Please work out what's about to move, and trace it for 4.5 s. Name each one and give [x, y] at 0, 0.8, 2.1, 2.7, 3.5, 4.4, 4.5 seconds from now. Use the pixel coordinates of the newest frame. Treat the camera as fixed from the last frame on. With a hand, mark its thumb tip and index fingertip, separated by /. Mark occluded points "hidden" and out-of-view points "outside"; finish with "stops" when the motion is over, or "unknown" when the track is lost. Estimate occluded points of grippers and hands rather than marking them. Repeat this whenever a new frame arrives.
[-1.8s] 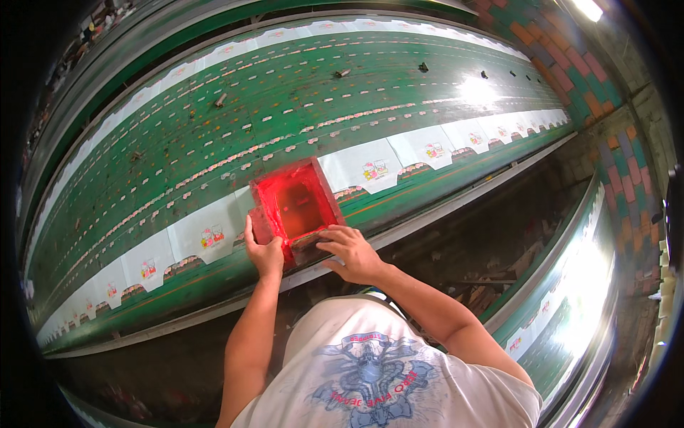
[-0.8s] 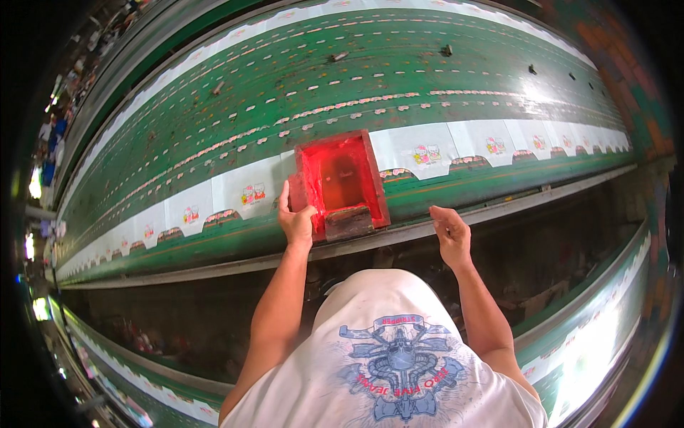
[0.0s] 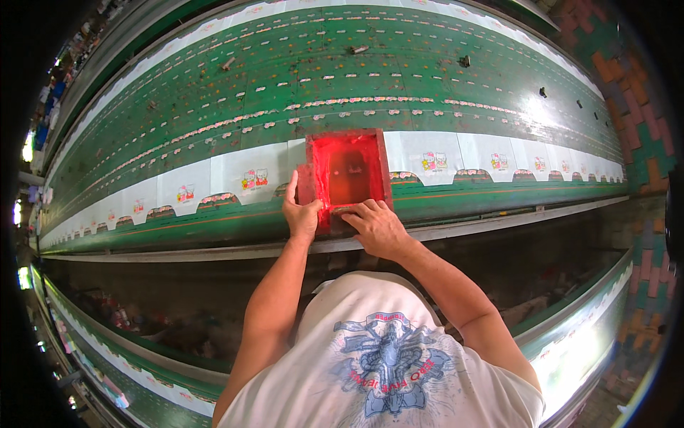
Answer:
red wooden screen-printing frame: [348, 182] [353, 181] [350, 177] [393, 171] [424, 175] [449, 172] [449, 172]
dark wooden squeegee: [351, 218] [351, 149] [350, 220] [399, 213] [429, 212] [441, 200] [441, 200]
left hand: [319, 199]/[298, 169] [322, 200]/[300, 170] [320, 192]/[299, 169] [370, 187]/[347, 155] [403, 191]/[381, 160] [422, 174]/[421, 159] [497, 192]/[497, 189]
right hand: [357, 235]/[344, 214] [363, 159]/[346, 145] [361, 239]/[361, 217] [427, 222]/[427, 208] [471, 223]/[468, 208] [455, 210]/[445, 196] [456, 209]/[445, 195]

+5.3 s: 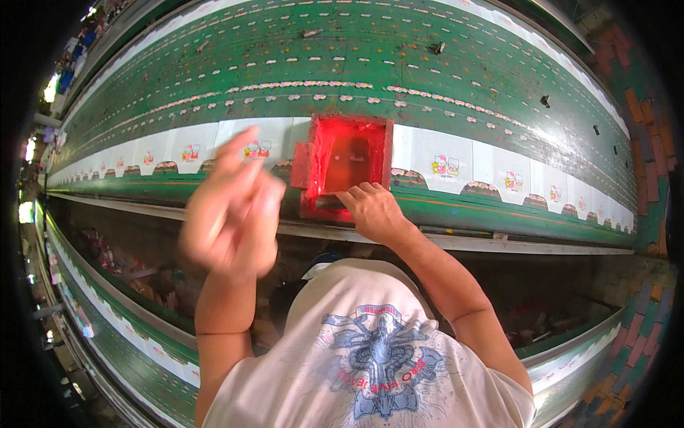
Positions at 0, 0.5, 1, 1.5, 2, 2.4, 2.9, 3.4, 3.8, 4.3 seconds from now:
red wooden screen-printing frame: [348, 168] [352, 170] [353, 172] [353, 169] [351, 165] [391, 168] [435, 179] stops
dark wooden squeegee: [341, 200] [356, 133] [346, 193] [343, 213] [344, 214] [387, 215] [437, 218] [432, 220] [434, 220] [443, 211]
left hand: [277, 189]/[269, 159] [308, 167]/[299, 149] [310, 170]/[301, 149] [318, 180]/[298, 149] [314, 183]/[295, 150] [359, 182]/[340, 144] [406, 189]/[390, 153] [408, 194]/[391, 155] [408, 194]/[391, 155] [411, 184]/[393, 158]
right hand: [355, 209]/[343, 195] [371, 142]/[356, 125] [358, 208]/[341, 188] [346, 232]/[344, 207] [377, 220]/[388, 199] [415, 225]/[422, 205] [469, 236]/[471, 215] [483, 232]/[487, 215] [464, 240]/[466, 223] [455, 222]/[444, 206]

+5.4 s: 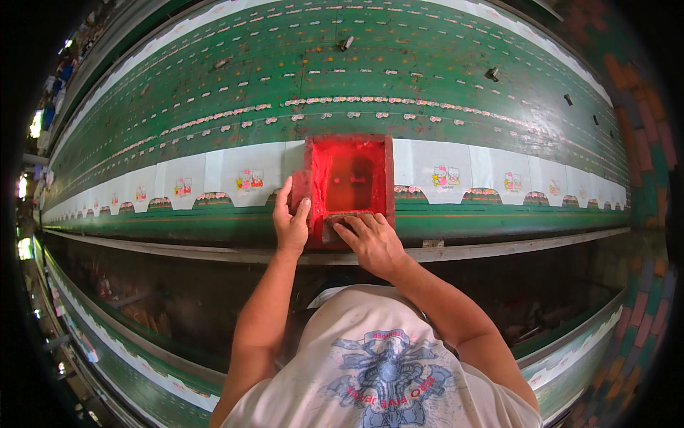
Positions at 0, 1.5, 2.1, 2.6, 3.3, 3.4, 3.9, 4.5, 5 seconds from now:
red wooden screen-printing frame: [349, 189] [352, 189] [437, 191] [436, 190] [436, 189] [437, 190] [441, 191] [443, 193] [449, 192]
dark wooden squeegee: [346, 227] [351, 234] [438, 232] [435, 230] [446, 229] [446, 225] [446, 159] [443, 231] [442, 239]
left hand: [306, 199]/[293, 177] [314, 205]/[293, 170] [403, 206]/[382, 172] [407, 209]/[387, 172] [407, 206]/[386, 172] [406, 200]/[385, 172] [405, 196]/[390, 168] [413, 205]/[393, 177] [418, 215]/[399, 183]
right hand: [356, 240]/[339, 224] [379, 247]/[387, 226] [465, 251]/[468, 234] [491, 245]/[490, 232] [449, 241]/[440, 226] [450, 236]/[441, 221] [458, 167]/[445, 151] [452, 245]/[441, 228] [437, 230]/[452, 189]

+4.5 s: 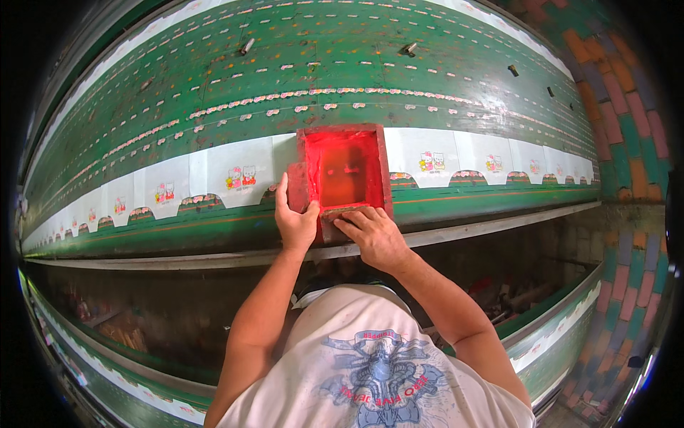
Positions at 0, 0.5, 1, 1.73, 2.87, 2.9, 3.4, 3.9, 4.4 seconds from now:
red wooden screen-printing frame: [344, 183] [346, 181] [347, 181] [344, 182] [421, 181] [422, 180] [428, 176] stops
dark wooden squeegee: [344, 225] [344, 233] [346, 234] [348, 229] [423, 220] [424, 221] [437, 206] [436, 144] [437, 204]
left hand: [312, 200]/[287, 173] [314, 209]/[287, 179] [317, 210]/[288, 180] [312, 205]/[285, 173] [397, 200]/[372, 168] [398, 202]/[372, 169] [402, 194]/[378, 163] [402, 185]/[383, 164] [401, 184]/[383, 162]
right hand: [357, 238]/[341, 221] [334, 224]/[350, 178] [340, 216]/[352, 176] [404, 222]/[413, 203] [468, 223]/[469, 209] [466, 226]/[468, 212] [447, 220]/[435, 203] [449, 151]/[434, 136] [446, 214]/[433, 200]

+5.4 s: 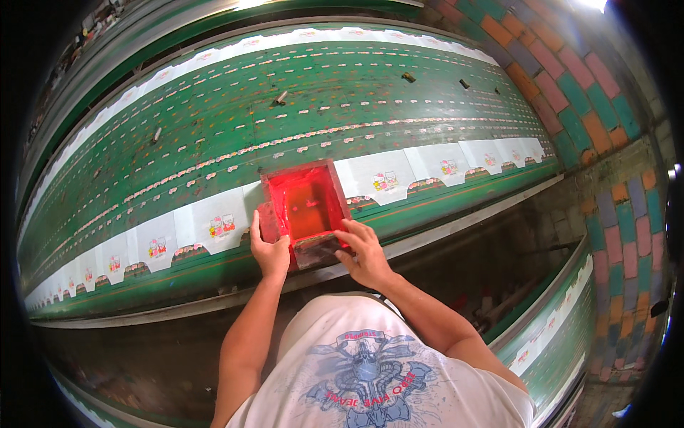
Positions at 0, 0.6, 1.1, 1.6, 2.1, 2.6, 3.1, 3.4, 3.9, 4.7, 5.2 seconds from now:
red wooden screen-printing frame: [308, 212] [376, 197] [389, 194] [384, 195] [387, 195] [384, 197] [384, 195] [385, 196] [399, 187] [452, 178] [444, 181]
dark wooden squeegee: [318, 250] [386, 231] [397, 227] [399, 221] [393, 190] [390, 196] [400, 222] [400, 225] [411, 222] [462, 206] [467, 203]
left hand: [282, 234]/[256, 209] [355, 216]/[329, 190] [364, 216]/[336, 191] [364, 215]/[337, 191] [357, 205]/[338, 190] [356, 209]/[335, 197] [356, 206]/[338, 193] [360, 206]/[337, 192] [377, 208]/[355, 183] [432, 198]/[410, 177] [433, 196]/[412, 175]
right hand: [338, 253]/[337, 230] [413, 228]/[411, 213] [429, 224]/[428, 208] [410, 233]/[398, 219] [404, 193]/[391, 187] [400, 201]/[387, 192] [411, 233]/[398, 220] [408, 247]/[399, 225] [435, 220]/[429, 204] [485, 210]/[481, 196] [474, 217]/[469, 205]

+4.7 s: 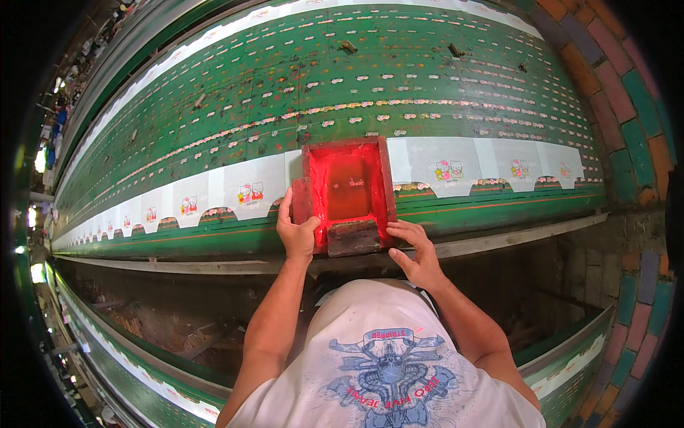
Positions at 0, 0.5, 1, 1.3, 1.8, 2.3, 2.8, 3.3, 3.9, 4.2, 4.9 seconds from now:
red wooden screen-printing frame: [348, 195] [350, 195] [351, 194] [350, 196] [351, 194] [352, 191] [405, 185] [450, 185] [443, 185] [445, 185] [450, 186]
dark wooden squeegee: [354, 238] [353, 237] [349, 187] [346, 177] [353, 224] [354, 237] [412, 231] [453, 225] [464, 224] [456, 226] [461, 222]
left hand: [316, 217]/[292, 187] [318, 215]/[294, 185] [318, 215]/[295, 184] [318, 218]/[294, 188] [319, 211]/[296, 187] [321, 210]/[297, 182] [372, 204]/[348, 170] [413, 205]/[388, 172] [417, 205]/[392, 172] [419, 204]/[394, 173] [416, 193]/[398, 174]
right hand: [390, 253]/[389, 230] [363, 258]/[352, 241] [366, 191]/[349, 178] [360, 184]/[342, 171] [364, 235]/[346, 220] [358, 259]/[355, 233] [438, 235]/[438, 216] [487, 239]/[487, 218] [472, 244]/[473, 224] [452, 226]/[461, 188] [464, 242]/[456, 222]

